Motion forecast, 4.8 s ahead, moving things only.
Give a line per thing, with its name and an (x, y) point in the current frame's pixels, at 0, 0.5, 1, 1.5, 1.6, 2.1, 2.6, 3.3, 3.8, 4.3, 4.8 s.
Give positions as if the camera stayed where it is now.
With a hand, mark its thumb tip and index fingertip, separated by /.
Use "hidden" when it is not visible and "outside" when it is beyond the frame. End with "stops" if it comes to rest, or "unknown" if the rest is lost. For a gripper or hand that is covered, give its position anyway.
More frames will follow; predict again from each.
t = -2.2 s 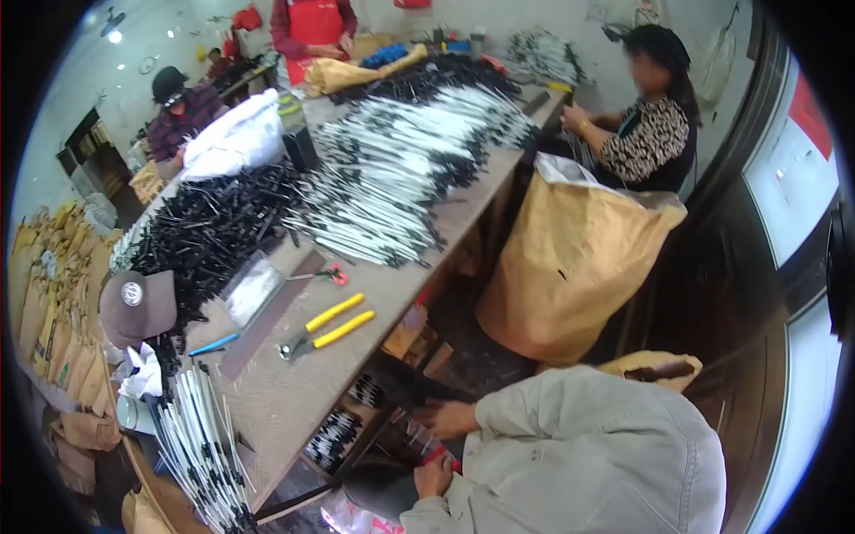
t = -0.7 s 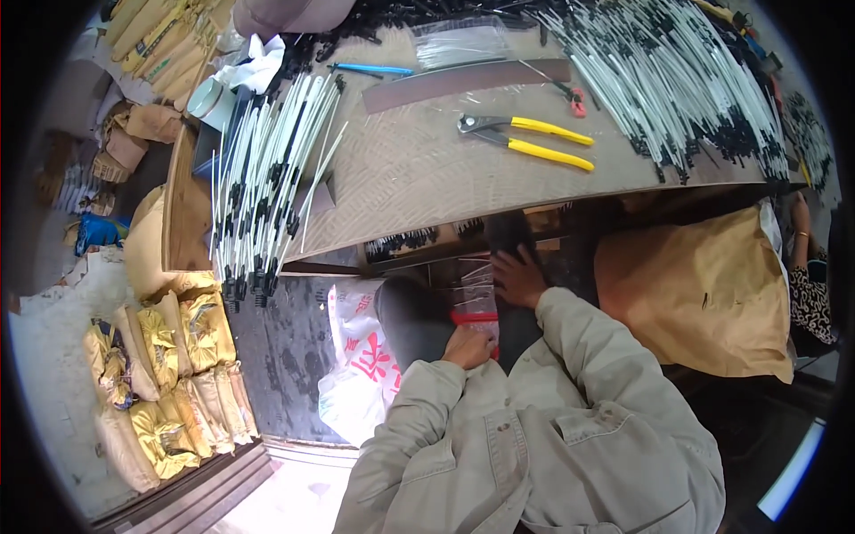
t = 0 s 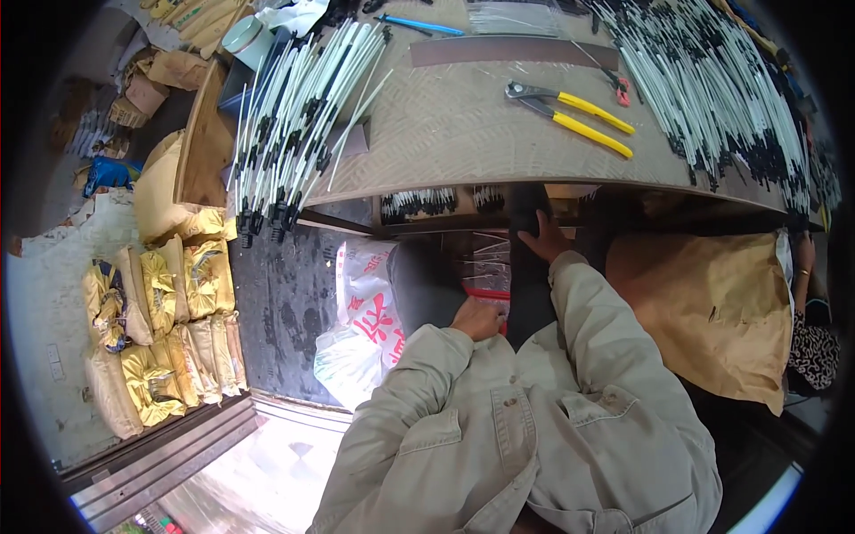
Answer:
bundle of white umbrella ribs with black tips: hidden hidden hidden hidden hidden (783, 189) (511, 252) (492, 278) (495, 282) (471, 250) (489, 237)
left hand: (504, 319)/(499, 317) (499, 319)/(499, 313) (500, 313)/(497, 308) (500, 315)/(497, 309) (501, 315)/(497, 309) (502, 271)/(503, 258) (486, 225)/(496, 205) (464, 243)/(477, 234) (470, 249)/(489, 241) (456, 208)/(476, 190) (454, 193)/(457, 177)
right hand: (520, 238)/(541, 211) (559, 306)/(574, 302) (752, 83)/(753, 83) (753, 75)/(756, 81) (761, 72)/(766, 80) (785, 198)/(780, 183) (541, 266)/(541, 248) (635, 81)/(639, 84) (676, 82)/(676, 84) (719, 172)/(706, 174) (570, 254)/(567, 251)

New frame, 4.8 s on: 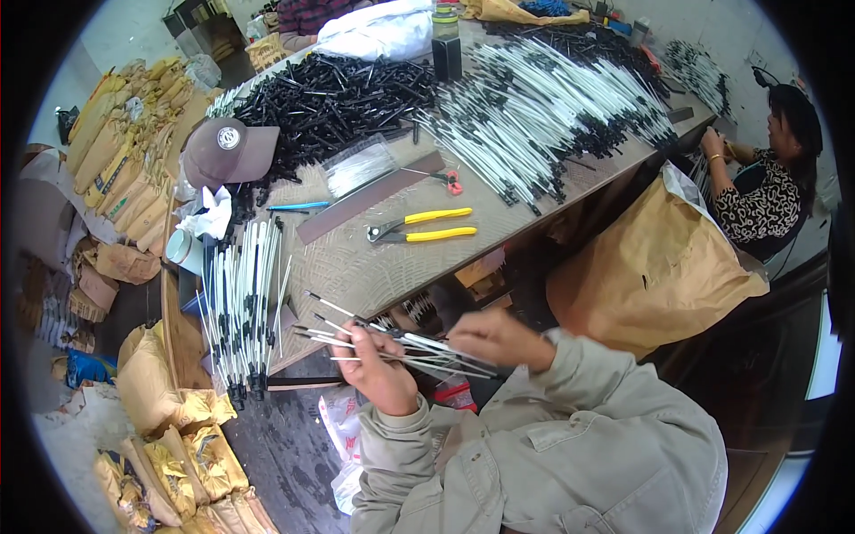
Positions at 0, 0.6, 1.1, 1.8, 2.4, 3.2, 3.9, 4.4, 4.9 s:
bundle of white umbrella ribs with black tips: (394, 347) (404, 372) (428, 364) (429, 339) (401, 364) (418, 365) (432, 361) (394, 358) (359, 355)
left hand: (355, 330)/(354, 317) (375, 356)/(371, 339) (416, 348)/(429, 342) (398, 322)/(406, 303) (355, 335)/(366, 341) (386, 345)/(399, 336) (410, 337)/(431, 330) (368, 334)/(380, 314) (319, 334)/(324, 324)
right hand: (461, 328)/(459, 327) (513, 126)/(519, 125) (505, 152)/(511, 147) (489, 346)/(496, 339) (477, 351)/(479, 343) (545, 186)/(538, 184) (622, 180)/(603, 171) (559, 223)/(539, 218) (484, 375)/(469, 372)

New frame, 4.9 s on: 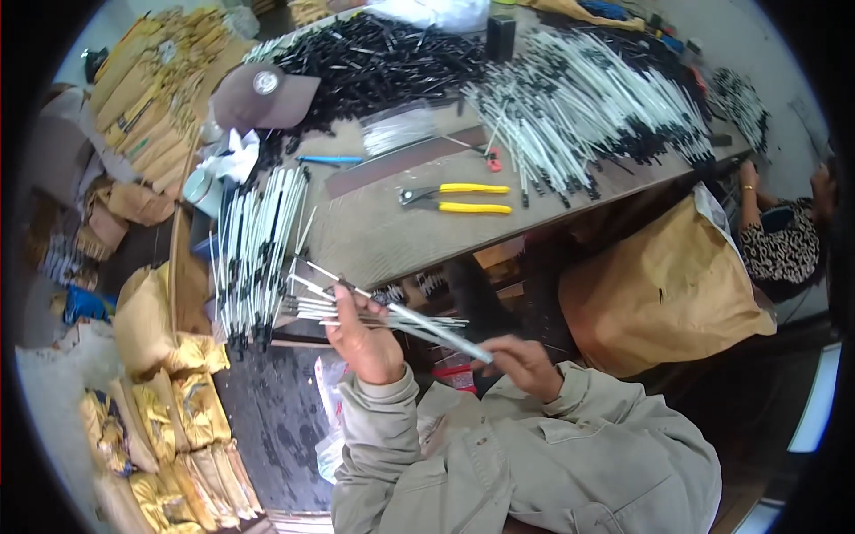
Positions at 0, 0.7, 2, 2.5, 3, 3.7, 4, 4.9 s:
bundle of white umbrella ribs with black tips: (374, 318) (415, 350) (384, 330) (408, 351) (389, 309) (409, 336) (410, 353) (413, 306)
left hand: (337, 290)/(343, 281) (394, 345)/(417, 349) (364, 311)/(354, 295) (374, 349)/(390, 333) (385, 290)/(392, 266) (388, 328)/(391, 308) (402, 364)/(418, 338) (417, 291)/(416, 268)
right hand: (497, 359)/(483, 353) (545, 126)/(550, 122) (439, 312)/(431, 298) (520, 128)/(537, 131) (509, 268)/(519, 263) (459, 309)/(459, 302) (542, 117)/(543, 117) (623, 253)/(631, 253)

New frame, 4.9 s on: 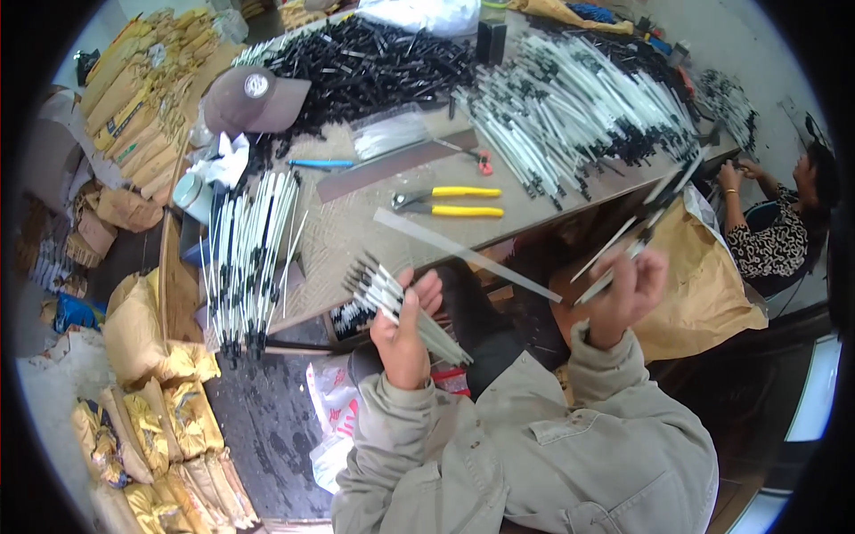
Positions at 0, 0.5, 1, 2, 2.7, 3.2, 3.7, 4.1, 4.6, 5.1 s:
bundle of white umbrella ribs with black tips: (407, 310) (403, 303) (427, 317) (432, 322) (398, 358) (410, 309) (412, 438) (451, 391) (419, 360) (424, 405)
yellow-handled pliers: (444, 202) (444, 202) (444, 202) (444, 202) (447, 197) (475, 190) stops
left hand: (412, 294)/(409, 272) (408, 295)/(411, 280) (457, 327)/(463, 302) (462, 341)/(465, 328) (441, 372)/(443, 346) (436, 308)/(434, 273) (399, 424)/(471, 442) (462, 452)/(492, 423) (435, 398)/(462, 374) (452, 440)/(477, 426)
right hand: (616, 252)/(624, 252) (470, 318)/(474, 307) (476, 323)/(472, 301) (445, 333)/(461, 326) (456, 210)/(456, 186) (445, 330)/(391, 352) (477, 430)/(408, 362) (472, 258)/(398, 270) (465, 259)/(426, 232) (433, 354)/(388, 318)

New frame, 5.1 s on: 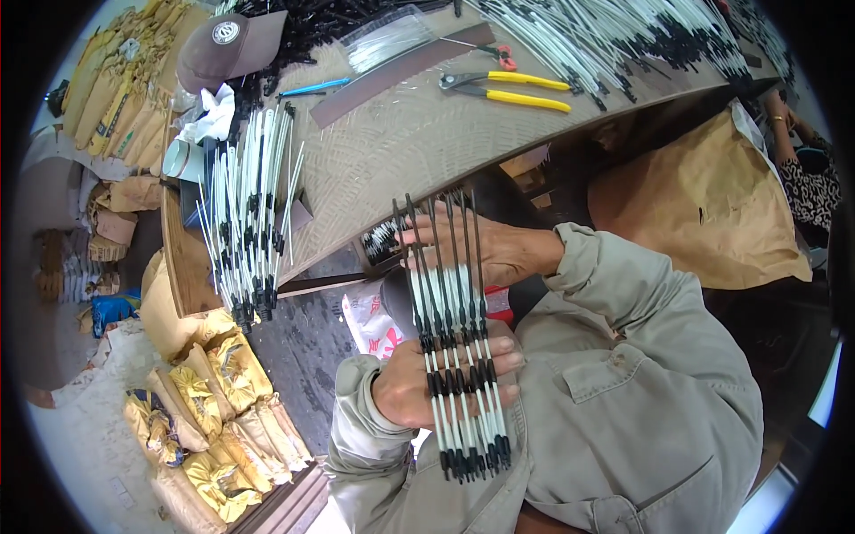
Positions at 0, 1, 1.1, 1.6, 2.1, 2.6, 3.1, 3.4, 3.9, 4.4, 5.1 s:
bundle of white umbrella ribs with black tips: (454, 354) (431, 226) (430, 228) (403, 196) (405, 199) (405, 193) (402, 195) (395, 197) stops
thin metal wire: hidden hidden hidden hidden (424, 182) (425, 185) (419, 188) (417, 189) (415, 190) (412, 194) (406, 205)
left hand: (487, 394)/(515, 381) (462, 262)/(476, 238) (460, 267)/(471, 238) (428, 227)/(437, 201) (420, 209)/(426, 191) (417, 211)/(423, 195) (415, 216)/(419, 198) (404, 221)/(407, 203) (396, 222)/(401, 201) (401, 222)/(399, 205) (396, 228)/(406, 208)
right hand: (463, 289)/(409, 249) (387, 34)/(391, 31) (386, 36)/(392, 29) (381, 52)/(386, 49) (475, 181)/(453, 168) (472, 190)/(457, 177) (468, 192)/(457, 177) (463, 192)/(451, 179) (460, 194)/(450, 180) (455, 197)/(441, 182) (452, 199)/(437, 190)

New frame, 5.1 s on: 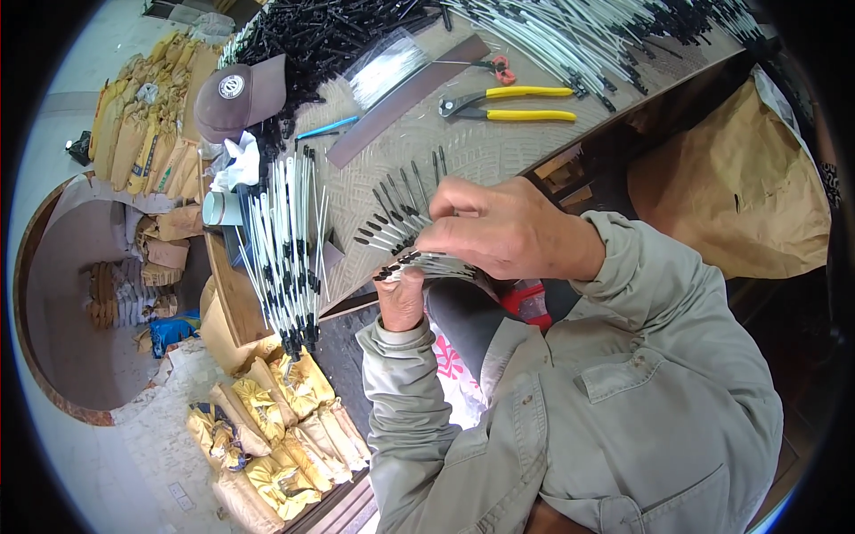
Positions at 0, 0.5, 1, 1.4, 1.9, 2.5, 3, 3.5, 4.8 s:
bundle of white umbrella ribs with black tips: (405, 240) (407, 240) (406, 242) (406, 242) (406, 243) (403, 237) (429, 244) (426, 227) (423, 234)
thin metal wire: (407, 256) (410, 258) (408, 261) (408, 262) (406, 266) (383, 285) (424, 276) (412, 233) (385, 229)
left hand: (409, 269)/(422, 244) (416, 270)/(428, 240) (414, 268)/(426, 236) (414, 272)/(430, 239) (413, 273)/(429, 238) (445, 260)/(441, 248) (468, 266)/(468, 245) (456, 246)/(458, 221) (444, 235)/(449, 218)
right hand: (451, 243)/(433, 240) (453, 255)/(439, 245) (457, 257)/(440, 245) (455, 252)/(438, 244) (455, 261)/(438, 250) (433, 263)/(403, 255) (429, 219)/(402, 220) (392, 60)/(396, 59) (441, 170)/(416, 166)

